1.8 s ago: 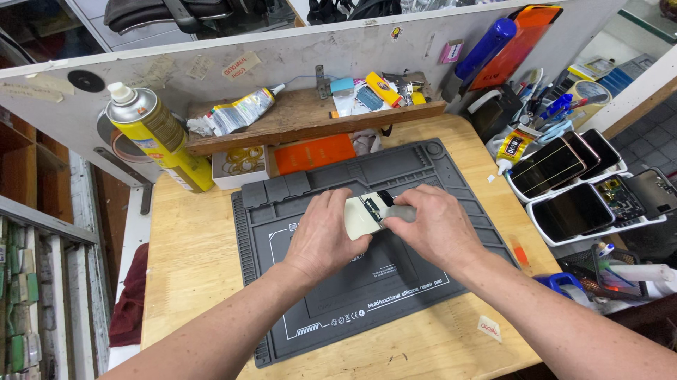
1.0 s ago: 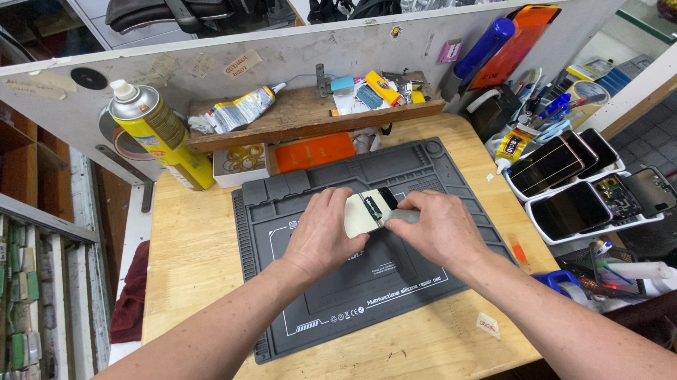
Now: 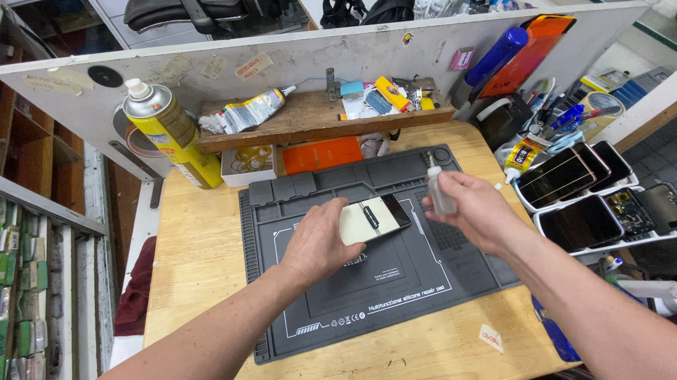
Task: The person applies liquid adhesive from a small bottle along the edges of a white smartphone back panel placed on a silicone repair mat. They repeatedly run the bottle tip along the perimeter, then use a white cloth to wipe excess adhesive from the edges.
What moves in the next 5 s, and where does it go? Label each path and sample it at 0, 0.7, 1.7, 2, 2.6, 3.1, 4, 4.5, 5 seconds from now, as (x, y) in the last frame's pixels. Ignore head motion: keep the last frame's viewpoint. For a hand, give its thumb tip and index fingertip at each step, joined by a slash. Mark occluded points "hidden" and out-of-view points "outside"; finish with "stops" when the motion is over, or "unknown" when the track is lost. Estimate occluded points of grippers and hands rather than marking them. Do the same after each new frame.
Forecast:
small clear dropper bottle: (439, 190) (398, 158) stops
left hand: (360, 250)/(343, 206) (362, 252)/(350, 210) (371, 260)/(353, 217) stops
right hand: (443, 176)/(430, 177) (407, 182)/(415, 169) (373, 215)/(379, 217) (378, 215)/(381, 217) (382, 217)/(382, 216) (381, 215)/(382, 216) (377, 217)/(378, 215) (381, 219)/(383, 217) (374, 216)/(377, 210)

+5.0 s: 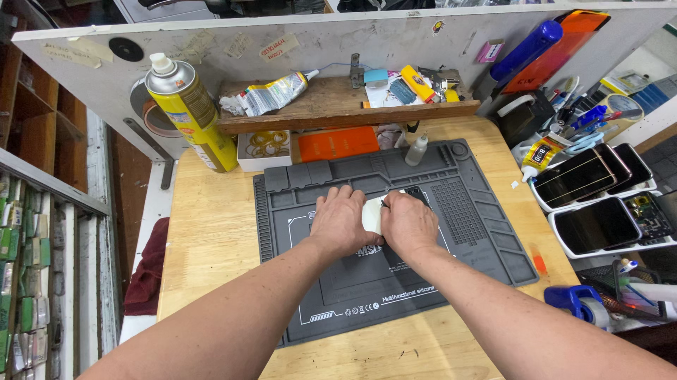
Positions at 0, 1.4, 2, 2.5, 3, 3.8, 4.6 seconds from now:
white flip smartphone: (377, 213) (370, 203) (359, 222) (366, 221) stops
thin black pry blade: (385, 203) (444, 197) (382, 193) (381, 197) stops
left hand: (380, 249)/(362, 207) (367, 187)/(364, 188) (336, 244)/(307, 239) (367, 248)/(355, 209) (369, 252)/(361, 205) (370, 252)/(362, 209) (369, 251)/(363, 213)
right hand: (385, 208)/(388, 203) (445, 205)/(445, 203) (390, 196)/(389, 189) (389, 199)/(388, 192) (392, 204)/(393, 198) stops

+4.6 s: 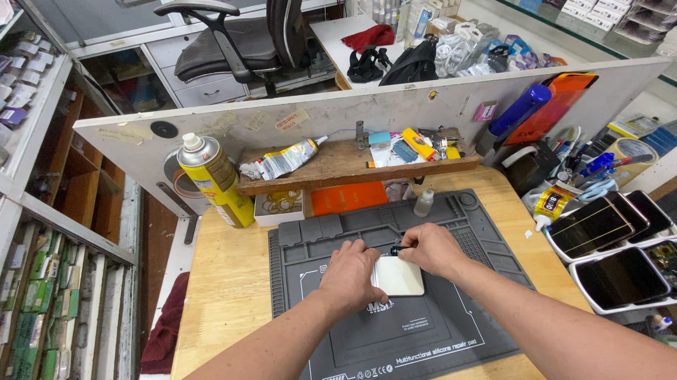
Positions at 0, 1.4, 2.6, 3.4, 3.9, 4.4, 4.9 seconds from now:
thin black pry blade: (397, 250) (381, 249) (381, 249) (381, 251) (392, 251) (392, 251) (385, 251)
right hand: (401, 256)/(406, 249) (385, 256)/(391, 252) (389, 254)/(390, 248) (390, 258)/(394, 251) (401, 258)/(404, 249) (400, 258)/(403, 251) (392, 257)/(398, 250)

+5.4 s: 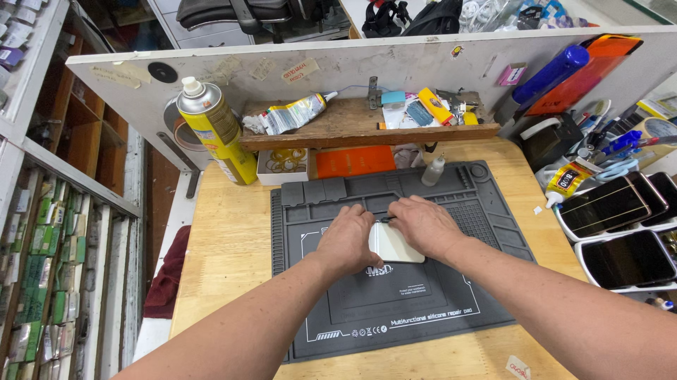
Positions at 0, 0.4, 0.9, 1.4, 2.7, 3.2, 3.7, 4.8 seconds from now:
white flip smartphone: (379, 242) (378, 241) (367, 245) (367, 245) (383, 243) (362, 236) (362, 236) (381, 242)
white wiping cloth: (407, 156) (407, 156) (407, 156) (404, 159) (412, 225) (421, 246) (470, 224) (477, 212)
left hand: (380, 269)/(371, 223) (379, 270)/(371, 222) (400, 173)/(388, 172) (389, 165)/(389, 164) (379, 267)/(371, 232) (424, 235)/(426, 244) (402, 252)/(393, 247) (386, 269)/(372, 226)
right hand: (393, 226)/(399, 220) (391, 226)/(394, 219) (445, 218)/(448, 206) (454, 228)/(451, 226) (409, 247)/(403, 232) (430, 230)/(421, 240) (471, 209)/(468, 222) (386, 219)/(390, 214)

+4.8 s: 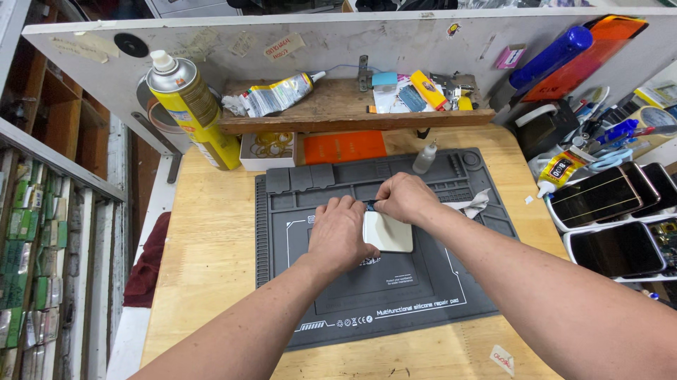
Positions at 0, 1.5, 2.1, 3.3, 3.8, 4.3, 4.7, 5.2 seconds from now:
thin black pry blade: (370, 206) (369, 206) (376, 206) (388, 206) (390, 207) (387, 202) (381, 207) (378, 205)
left hand: (375, 257)/(362, 214) (368, 256)/(356, 201) (368, 254)/(354, 195) (368, 257)/(361, 210) stops

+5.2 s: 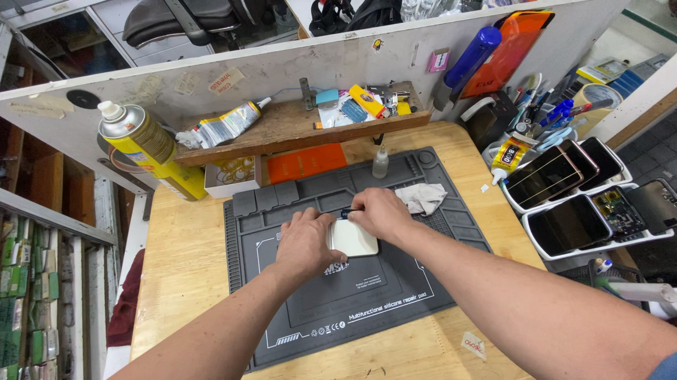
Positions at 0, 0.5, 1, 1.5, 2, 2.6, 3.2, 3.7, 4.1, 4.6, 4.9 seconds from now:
white flip smartphone: (336, 237) (337, 238) (337, 237) (339, 237) (339, 237) (339, 238) (328, 245) (334, 251) (334, 251) (335, 244) (345, 247)
thin black pry blade: (346, 213) (346, 215) (347, 215) (347, 213) (340, 212) (380, 191) (394, 211) (397, 209) (395, 210) (397, 209) (399, 205)
left hand: (345, 265)/(333, 220) (345, 266)/(334, 221) (346, 263)/(328, 225) (348, 262)/(330, 226) (348, 262)/(331, 224) (350, 265)/(336, 220) (350, 273)/(318, 232) (326, 237)/(328, 235) (322, 234)/(326, 233) (322, 223)/(328, 232) (331, 226)/(341, 236)
right hand: (352, 218)/(356, 213) (353, 219)/(358, 211) (352, 219)/(356, 213) (352, 219)/(356, 213) (344, 219)/(351, 213) (381, 197)/(388, 196) (394, 217)/(397, 221) (396, 217)/(398, 220) (394, 217)/(396, 221) (395, 213)/(398, 209) (399, 211)/(406, 195)

